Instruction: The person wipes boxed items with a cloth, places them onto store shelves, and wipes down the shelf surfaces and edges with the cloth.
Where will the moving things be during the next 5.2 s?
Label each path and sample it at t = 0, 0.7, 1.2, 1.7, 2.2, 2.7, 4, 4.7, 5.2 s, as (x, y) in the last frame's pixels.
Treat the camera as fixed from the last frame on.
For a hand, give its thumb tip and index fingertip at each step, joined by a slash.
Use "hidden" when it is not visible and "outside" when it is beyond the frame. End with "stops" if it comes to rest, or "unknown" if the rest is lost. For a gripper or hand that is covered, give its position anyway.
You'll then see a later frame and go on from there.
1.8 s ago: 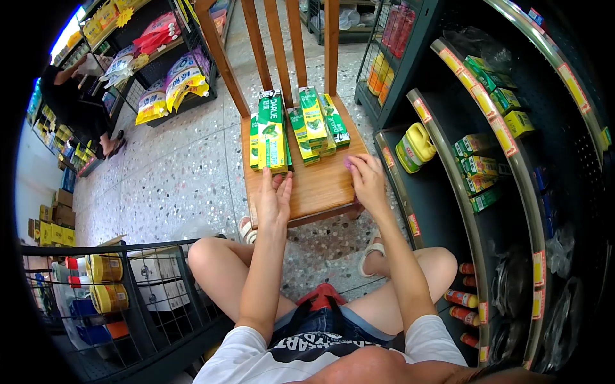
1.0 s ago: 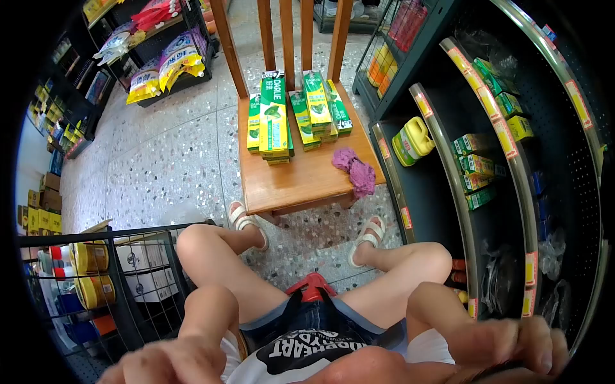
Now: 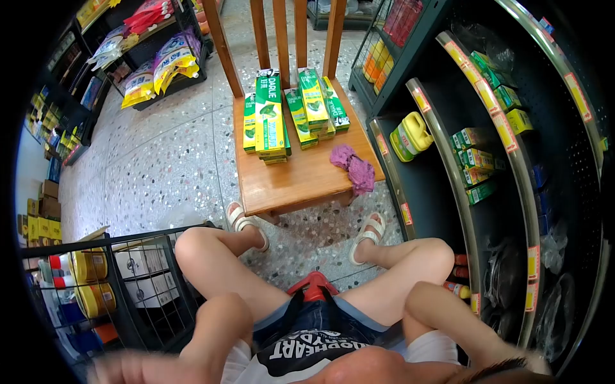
purple cloth: (355, 168) (355, 168) (355, 168) (342, 156) (338, 153) (346, 142) (332, 160) (381, 161) (307, 188)
green and yellow toothpaste box: (335, 105) (335, 105) (335, 105) (335, 105) (335, 105) (337, 106) (341, 163) (335, 165) (339, 170)
right hand: outside/(526, 364) (474, 371)/(528, 327) (465, 363)/(525, 313) (371, 181)/(385, 161) (340, 162)/(342, 145) (350, 145)/(349, 127) (335, 170)/(333, 166) (379, 160)/(387, 151) (312, 201)/(309, 188)

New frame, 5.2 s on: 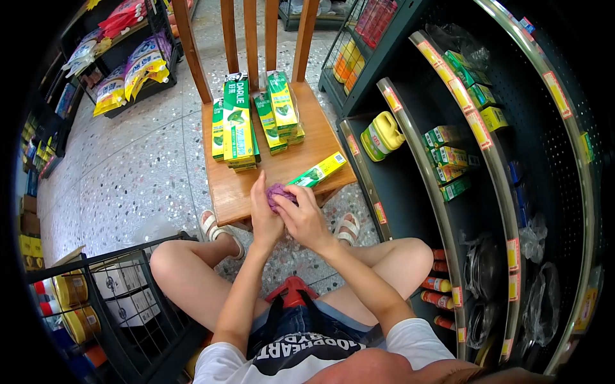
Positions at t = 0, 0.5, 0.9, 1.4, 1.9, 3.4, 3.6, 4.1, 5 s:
purple cloth: (278, 196) (336, 155) (351, 160) (275, 190) (340, 156) (342, 155) (333, 160) (292, 175) (302, 190)
green and yellow toothpaste box: (309, 177) (303, 182) (311, 183) (312, 179) (304, 183) (295, 182) (284, 183) (292, 191) (262, 202)
left hand: (285, 200)/(263, 171) (289, 203)/(264, 173) (294, 203)/(271, 175) (283, 202)/(263, 172) (286, 201)/(265, 174) (281, 199)/(253, 170) (291, 190)/(258, 157) (302, 187)/(268, 151) (246, 232)/(233, 216)
right hand: (283, 209)/(279, 195) (338, 163)/(337, 155) (357, 168)/(358, 158) (280, 201)/(276, 190) (342, 164)/(342, 155) (350, 160)/(349, 151) (340, 168)/(338, 155) (303, 192)/(295, 176) (297, 162)/(291, 161)

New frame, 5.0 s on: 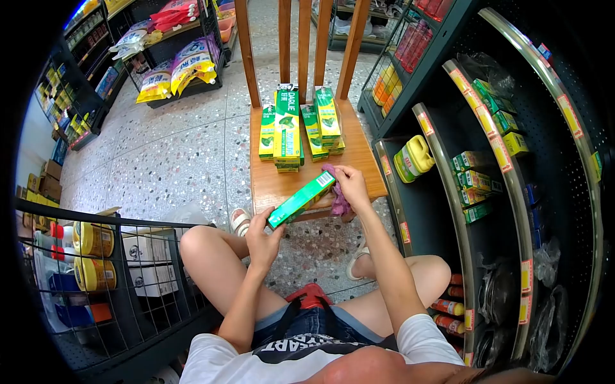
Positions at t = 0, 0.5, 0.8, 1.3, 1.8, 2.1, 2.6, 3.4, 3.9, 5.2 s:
purple cloth: (338, 195) (346, 192) (350, 183) (343, 175) (331, 160) (325, 155) (363, 216) (357, 224) (386, 226) (362, 157)
green and yellow toothpaste box: (301, 200) (277, 210) (234, 187) (261, 132) (266, 129) stops
shrink-wrapped toothpaste multipack: (328, 118) (328, 118) (328, 118) (328, 118) (328, 118) (331, 114) (357, 168) (356, 170) (354, 169) (349, 174)
left hand: (282, 226)/(272, 209) (259, 234)/(251, 221) (231, 219)/(230, 213) (257, 148)/(261, 152) (253, 160)/(254, 160) (256, 177)/(255, 176) (321, 204)/(317, 194) (351, 199)/(337, 178) (345, 196)/(321, 169) (341, 212)/(315, 166)
right hand: (336, 170)/(331, 169) (347, 179)/(344, 176) (353, 171)/(351, 168) (350, 176)/(348, 171) (330, 150)/(351, 139) (330, 135)/(345, 133) (375, 194)/(368, 194) (363, 196)/(367, 196) (391, 200)/(385, 201) (366, 171)/(361, 160)

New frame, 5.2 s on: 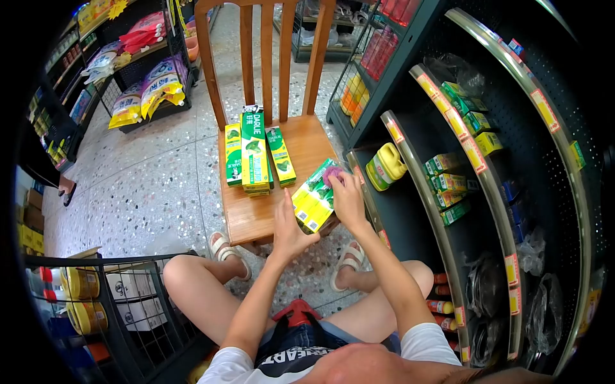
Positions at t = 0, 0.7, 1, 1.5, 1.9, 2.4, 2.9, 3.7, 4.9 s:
purple cloth: (332, 175) (327, 171) (298, 217) (336, 236) (323, 231) (343, 243) (353, 220) (315, 197) (338, 182)
left hand: (315, 232)/(285, 190) (315, 232)/(284, 190) (316, 231)/(278, 192) (319, 237)/(306, 213) (298, 222)/(301, 228) (315, 263)/(316, 258) (313, 241)/(292, 216) (316, 222)/(278, 195) (294, 199)/(299, 207)
right hand: (337, 188)/(331, 178) (332, 181)/(330, 170) (310, 223)/(303, 214) (345, 224)/(332, 217) (356, 224)/(346, 219) (392, 220)/(389, 214) (360, 215)/(363, 200) (312, 211)/(307, 193) (348, 195)/(344, 181)

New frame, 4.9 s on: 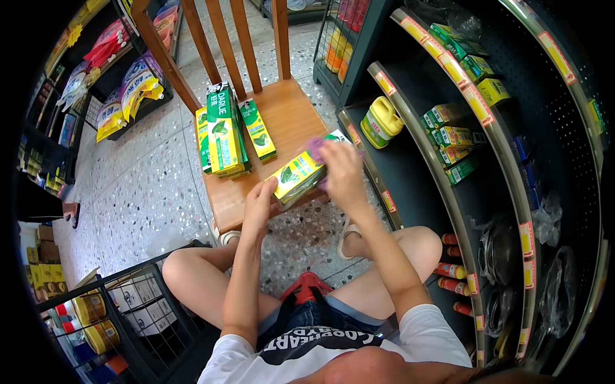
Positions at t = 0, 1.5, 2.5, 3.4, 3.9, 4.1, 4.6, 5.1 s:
purple cloth: (319, 151) (289, 151) (332, 172) stops
shrink-wrapped toothpaste multipack: (306, 173) (285, 189) (292, 131) hidden (577, 72) hidden (572, 62) (572, 62)
left hand: (272, 177)/(280, 184) (254, 201)/(283, 199) (218, 174)/(250, 151) unknown
right hand: (331, 165)/(323, 149) (302, 158)/(290, 146) (350, 134)/(354, 107) unknown

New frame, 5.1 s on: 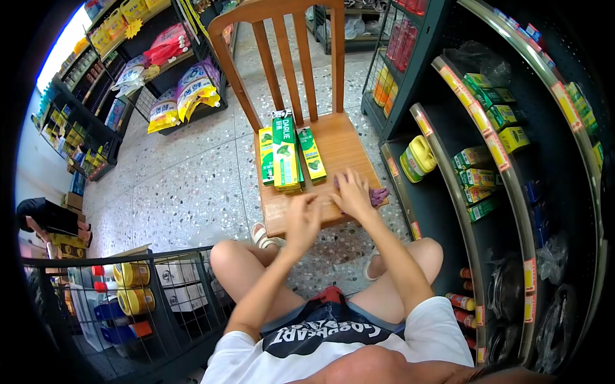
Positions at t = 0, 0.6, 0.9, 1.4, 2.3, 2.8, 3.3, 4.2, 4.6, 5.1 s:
purple cloth: (377, 196) (358, 187) (331, 191) (349, 157) (314, 209) (365, 171) (369, 187) (364, 183) (375, 188) (358, 193)
green and yellow toothpaste box: (311, 154) (317, 153) (341, 179) (338, 188) (345, 193) (342, 195) (338, 202) (339, 203) (342, 199) (336, 201)
left hand: (319, 204)/(312, 195) (333, 178)/(304, 166) (336, 209)/(314, 187) (330, 216)/(306, 191) (324, 217)/(314, 199) (319, 216)/(310, 194) (321, 223)/(308, 201) (321, 218)/(304, 200) (328, 226)/(312, 203) (324, 219)/(310, 193)
right hand: (334, 194)/(340, 175) (362, 194)/(362, 182) (342, 204)/(334, 189) (356, 168)/(351, 156) (328, 221)/(317, 207) (371, 184)/(369, 170) (372, 199)/(373, 185) (370, 194)/(368, 181) (378, 195)/(379, 182) (360, 203)/(359, 190)

